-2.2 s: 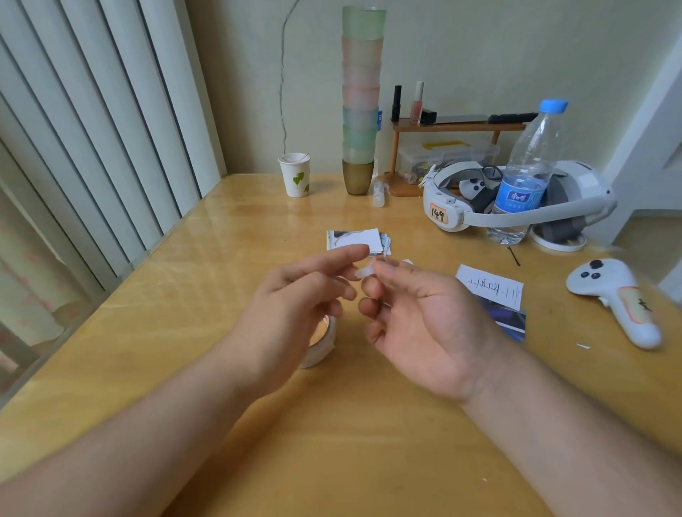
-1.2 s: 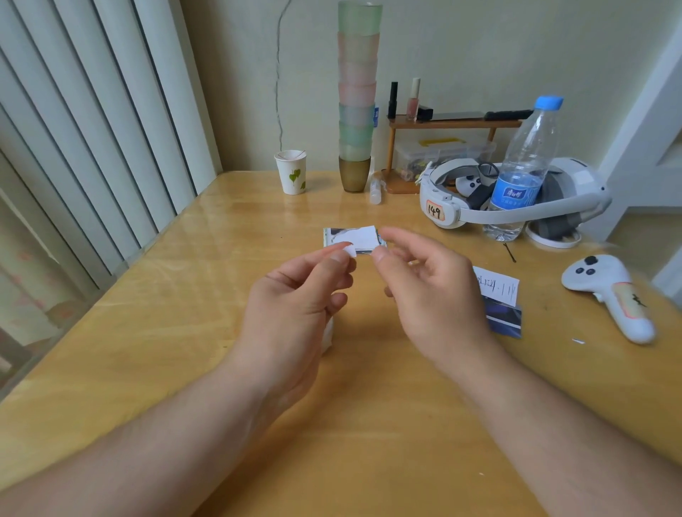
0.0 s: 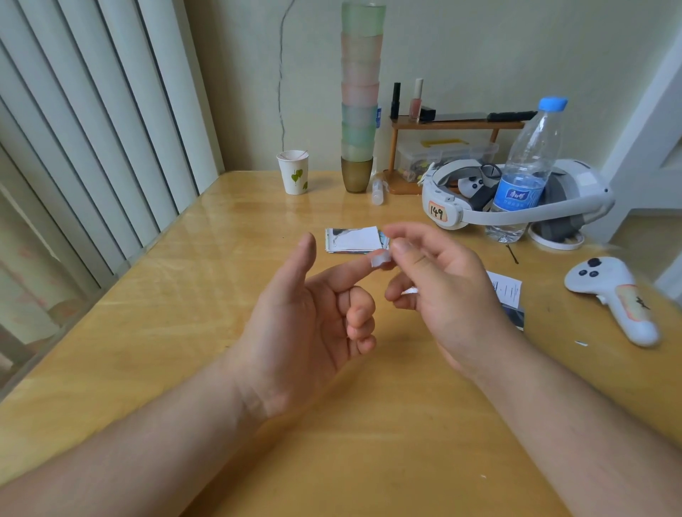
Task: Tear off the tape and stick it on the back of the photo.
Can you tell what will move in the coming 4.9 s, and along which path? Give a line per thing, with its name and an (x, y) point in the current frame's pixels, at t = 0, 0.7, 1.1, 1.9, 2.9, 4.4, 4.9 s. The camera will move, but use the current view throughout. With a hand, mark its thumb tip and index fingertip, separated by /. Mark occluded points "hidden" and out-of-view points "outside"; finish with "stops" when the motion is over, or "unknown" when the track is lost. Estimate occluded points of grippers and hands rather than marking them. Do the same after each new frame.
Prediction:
small piece of white double-sided tape: (379, 259) (385, 259) (386, 255) (385, 263) (385, 257) (384, 265) (419, 258)
left hand: (317, 235)/(396, 264) (349, 265)/(404, 255) (346, 259)/(405, 255) (337, 253)/(398, 256) (317, 238)/(401, 255) (362, 276)/(389, 266) (358, 276)/(387, 264)
right hand: (392, 244)/(380, 239) (391, 266)/(389, 273) (391, 260)/(389, 268) (388, 260)/(383, 268) (386, 255)/(383, 272) (387, 269)/(387, 275) (428, 256)/(425, 266)

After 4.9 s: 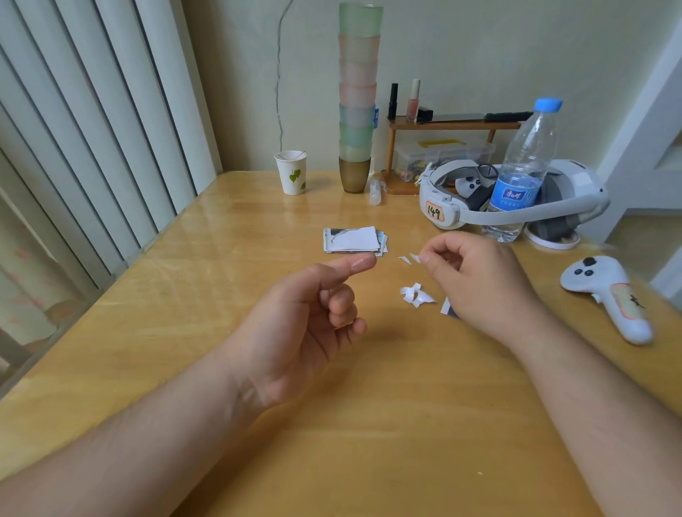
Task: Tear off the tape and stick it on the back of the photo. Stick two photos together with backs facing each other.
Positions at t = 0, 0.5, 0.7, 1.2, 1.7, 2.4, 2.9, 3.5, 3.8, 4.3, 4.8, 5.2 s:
small piece of white double-sided tape: (416, 258) (407, 291) hidden hidden hidden hidden hidden hidden hidden hidden hidden hidden
white photo with handwriting: (504, 288) (504, 288) (497, 284) (485, 277) (497, 270) (453, 263) (411, 264) (416, 271) (423, 266) (428, 270) (426, 287) (417, 291)
left hand: (355, 275)/(383, 264) (376, 295)/(408, 294) (381, 299)/(411, 295) (400, 304)/(431, 294) (418, 269)/(442, 251) (378, 268)/(375, 218) (371, 271)/(355, 210) (356, 274)/(380, 233) (360, 271)/(390, 249) (380, 278)/(399, 258) (390, 279)/(400, 259) (373, 258)/(392, 273)
right hand: (424, 255)/(422, 265) (422, 282)/(405, 288) (442, 271)/(416, 274) (467, 288)/(483, 283) (464, 295)/(491, 257) (431, 257)/(433, 247) (411, 253)/(400, 249) (407, 256)/(396, 260) (413, 249)/(396, 258) (413, 249)/(395, 254) (405, 261)/(388, 266) (394, 283)/(366, 276)

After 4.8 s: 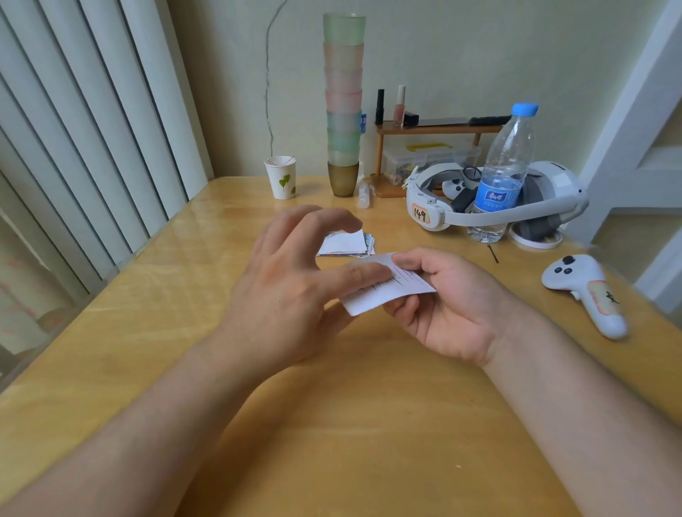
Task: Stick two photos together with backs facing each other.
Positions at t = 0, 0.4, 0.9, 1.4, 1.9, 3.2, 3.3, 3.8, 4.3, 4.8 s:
white photo with handwriting: (386, 285) (376, 292) (378, 291) (381, 285) (382, 284) (387, 254) (388, 254) (379, 253) (405, 238) (384, 263)
left hand: (370, 280)/(380, 261) (352, 259)/(373, 274) (352, 277)/(372, 282) (337, 271)/(378, 259) (336, 273)/(383, 256) (416, 338)/(374, 218) (418, 342)/(370, 217) (397, 331)/(346, 209) (335, 238)/(361, 239) (345, 243)/(363, 249)
right hand: (386, 263)/(370, 268) (373, 284)/(350, 278) (384, 283)/(349, 273) (394, 276)/(369, 258) (391, 277)/(365, 255) (397, 247)/(374, 225) (397, 247)/(373, 228) (392, 255)/(364, 229) (425, 241)/(402, 211) (394, 271)/(381, 241)

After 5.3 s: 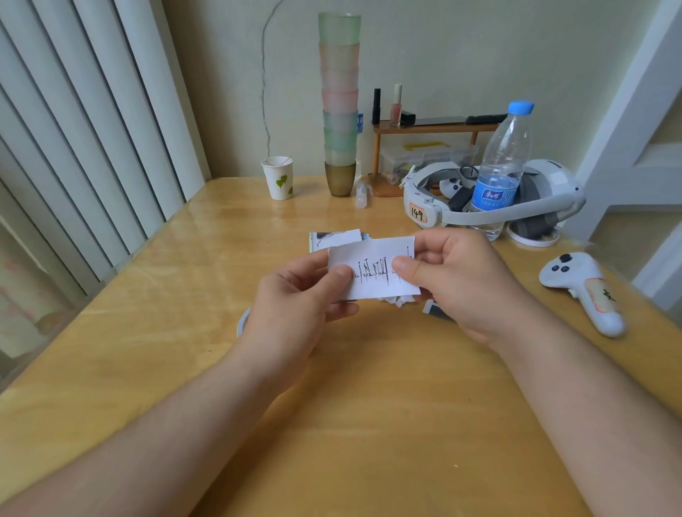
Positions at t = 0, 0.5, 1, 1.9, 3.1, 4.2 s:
white photo with handwriting: (373, 268) (366, 264) (364, 264) (351, 254) (364, 234) hidden
dark blue printed photo: (435, 310) (435, 310) (461, 307) (445, 225) (367, 270) (376, 272)
left hand: (344, 271)/(353, 258) (331, 263)/(341, 257) (331, 265)/(343, 260) (319, 267)/(331, 247) (336, 268)/(358, 255) (337, 274)/(362, 260)
right hand: (397, 262)/(387, 256) (440, 267)/(436, 271) (445, 315)/(458, 296) (456, 244)/(464, 214) (389, 265)/(392, 255) (396, 260)/(398, 251)

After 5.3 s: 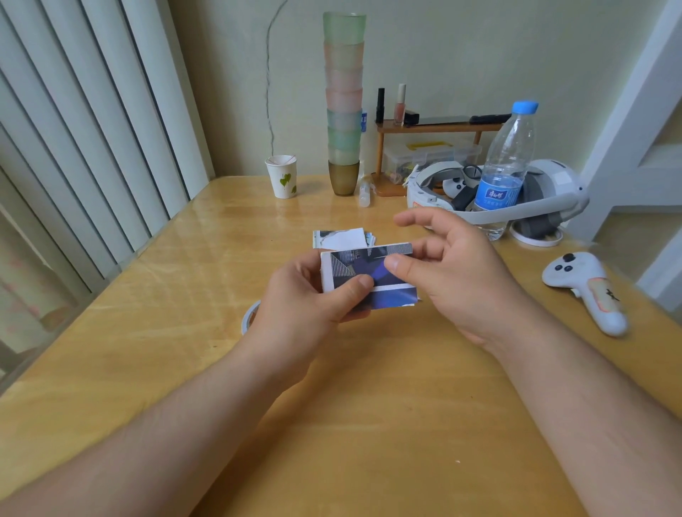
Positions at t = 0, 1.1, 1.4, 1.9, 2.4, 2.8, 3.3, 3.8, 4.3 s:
dark blue printed photo: (369, 277) (378, 284) (374, 283) (380, 280) (380, 253) (371, 253) (362, 255) (362, 222) (342, 229)
left hand: (366, 282)/(361, 263) (367, 276)/(380, 290) (363, 270)/(360, 295) (348, 254)/(368, 288) (353, 263)/(360, 282) (351, 256)/(357, 274) (348, 254)/(360, 276) (325, 218)/(328, 232) (321, 223)/(317, 232)
right hand: (387, 261)/(394, 222) (374, 266)/(369, 273) (372, 264)/(374, 277) (387, 242)/(376, 273) (411, 226)/(419, 262) (383, 259)/(378, 268) (383, 251)/(409, 281) (390, 223)/(416, 254) (355, 225)/(381, 235)

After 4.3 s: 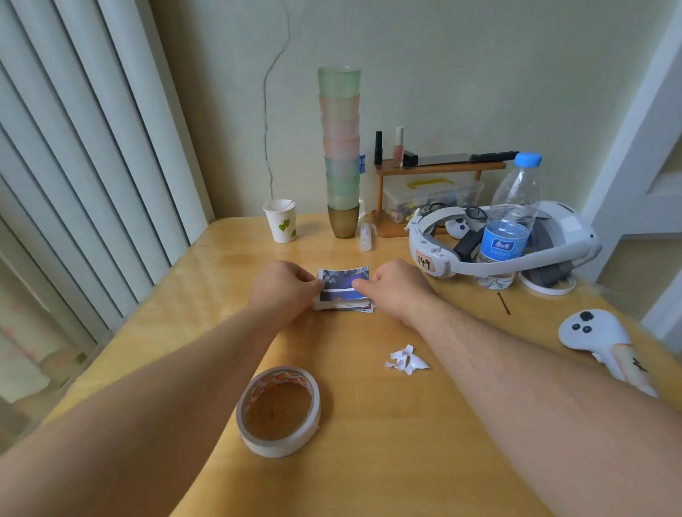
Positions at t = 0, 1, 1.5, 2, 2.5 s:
dark blue printed photo: (343, 286) (336, 298) stops
roll of white tape: (279, 410) (279, 410) (282, 407) (273, 362) (249, 322)
left hand: (321, 278)/(316, 287) (308, 295)/(310, 302) (287, 476)/(285, 359) (286, 419)/(262, 349) (263, 344)/(236, 348)
right hand: (356, 280)/(384, 291) (355, 281)/(357, 287) (329, 433)/(303, 354) (298, 396)/(319, 325) (311, 392)/(312, 379)

